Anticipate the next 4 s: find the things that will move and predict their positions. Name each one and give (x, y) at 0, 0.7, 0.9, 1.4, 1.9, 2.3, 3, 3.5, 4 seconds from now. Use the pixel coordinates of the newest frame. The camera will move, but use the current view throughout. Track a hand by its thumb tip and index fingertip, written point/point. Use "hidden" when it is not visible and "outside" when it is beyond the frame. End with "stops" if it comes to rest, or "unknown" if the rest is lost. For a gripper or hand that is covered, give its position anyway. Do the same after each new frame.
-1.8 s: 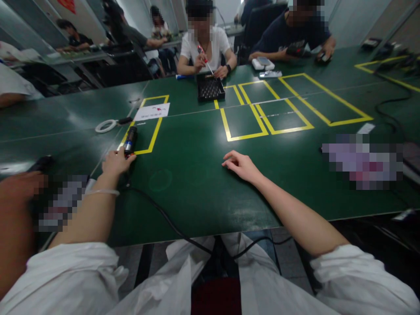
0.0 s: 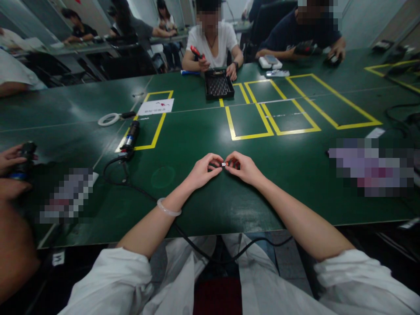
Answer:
black and blue corded electric screwdriver: (131, 138) (131, 138) (131, 138) (131, 138) (132, 138) (137, 139) (214, 143) (228, 147) (229, 146)
left hand: (222, 168)/(222, 163) (223, 167)/(223, 164) (223, 166)/(222, 164) (202, 153)/(202, 150) (132, 154)/(124, 148) (143, 157)/(135, 149) (216, 166)/(210, 152) (227, 169)/(224, 154) (230, 169)/(223, 153)
right hand: (226, 168)/(226, 165) (224, 166)/(225, 164) (224, 169)/(224, 164) (226, 166)/(225, 164) (226, 167)/(225, 164) (225, 167)/(224, 163) (229, 161)/(230, 159) (230, 165)/(230, 162) (231, 159)/(231, 162)

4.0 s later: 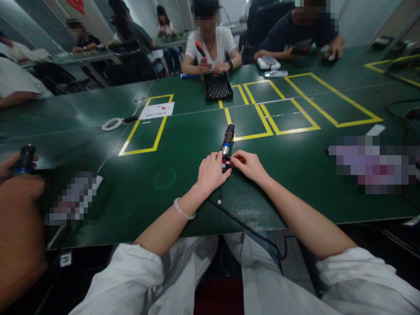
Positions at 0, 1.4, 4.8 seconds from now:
black and blue corded electric screwdriver: (227, 147) (132, 142) (134, 144)
small red wired switch: (228, 162) hidden (138, 153)
left hand: (230, 169)/(223, 154) (139, 149)/(127, 146) (227, 247)/(236, 236)

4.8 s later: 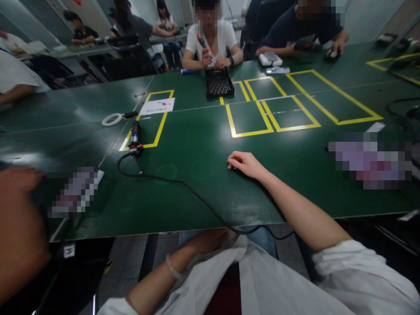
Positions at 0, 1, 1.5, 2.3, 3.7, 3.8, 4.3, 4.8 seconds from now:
black and blue corded electric screwdriver: (135, 137) (134, 135) (143, 135) (159, 134) (157, 138) stops
small red wired switch: (139, 147) (139, 146) (152, 146) (175, 146) (229, 154) (228, 154) stops
left hand: (226, 240)/(235, 230) (141, 152)/(134, 142) unknown
right hand: (229, 161)/(228, 164) (228, 160)/(228, 164) (228, 160)/(228, 164) (228, 161)/(228, 164) (230, 157)/(231, 154) (230, 158)/(231, 154) (229, 161)/(229, 158) (229, 156)/(231, 157)

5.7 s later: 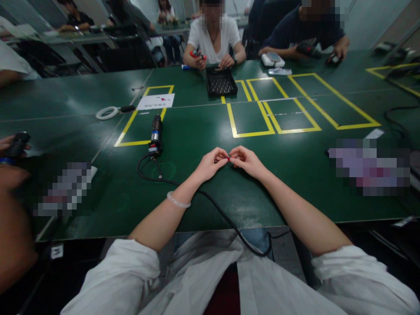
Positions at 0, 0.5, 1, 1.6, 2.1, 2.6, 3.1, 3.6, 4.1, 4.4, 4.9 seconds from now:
black and blue corded electric screwdriver: (156, 135) (156, 135) (156, 135) (156, 134) (167, 137) (215, 143) (223, 147) stops
left hand: (229, 160)/(228, 157) (228, 162)/(228, 159) (220, 152)/(221, 145) (163, 143)/(153, 139) (180, 152)/(169, 142) (221, 167)/(215, 146) (227, 169)/(223, 148) (227, 169)/(223, 148) (227, 169)/(222, 148) (229, 167)/(222, 148) (225, 164)/(220, 146)
right hand: (229, 160)/(230, 156) (230, 161)/(230, 157) (230, 162)/(231, 159) (230, 163)/(230, 160) (231, 162)/(231, 160) (231, 162)/(231, 159) (230, 165)/(234, 162) (231, 166)/(230, 163) (230, 165)/(229, 165) (230, 163)/(228, 163) (232, 161)/(230, 161)

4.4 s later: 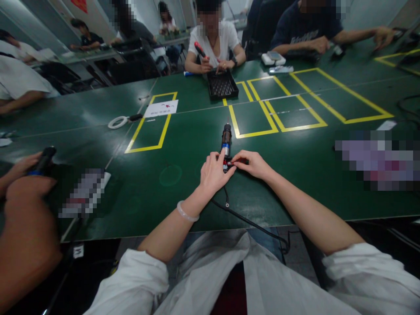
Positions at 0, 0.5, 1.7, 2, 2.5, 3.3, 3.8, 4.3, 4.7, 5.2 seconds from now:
black and blue corded electric screwdriver: (226, 147) (225, 146) (142, 137) stops
small red wired switch: (230, 163) (230, 163) (160, 150) (145, 148) (195, 145) (227, 166) stops
left hand: (233, 168)/(226, 149) (229, 165)/(223, 148) (148, 146)/(140, 143) (149, 148)/(142, 148) (190, 140)/(192, 140) (228, 160)/(231, 159) (230, 166)/(229, 163) stops

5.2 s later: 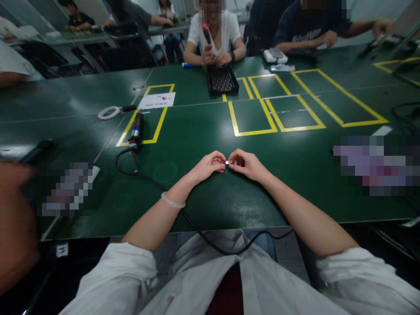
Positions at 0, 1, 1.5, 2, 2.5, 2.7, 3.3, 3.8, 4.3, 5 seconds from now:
black and blue corded electric screwdriver: (136, 130) (136, 130) (136, 130) (134, 131) (160, 135) (186, 137) (226, 144) (226, 144) stops
left hand: (226, 167)/(225, 161) (205, 156)/(206, 153) unknown
right hand: (229, 167)/(229, 163) (230, 166)/(230, 161) (230, 166)/(230, 161) (229, 166)/(230, 161) (229, 164)/(230, 160) (230, 163)/(230, 159) (231, 163)/(232, 162) (232, 164)/(230, 163) (232, 161)/(232, 160) (235, 158)/(233, 157)

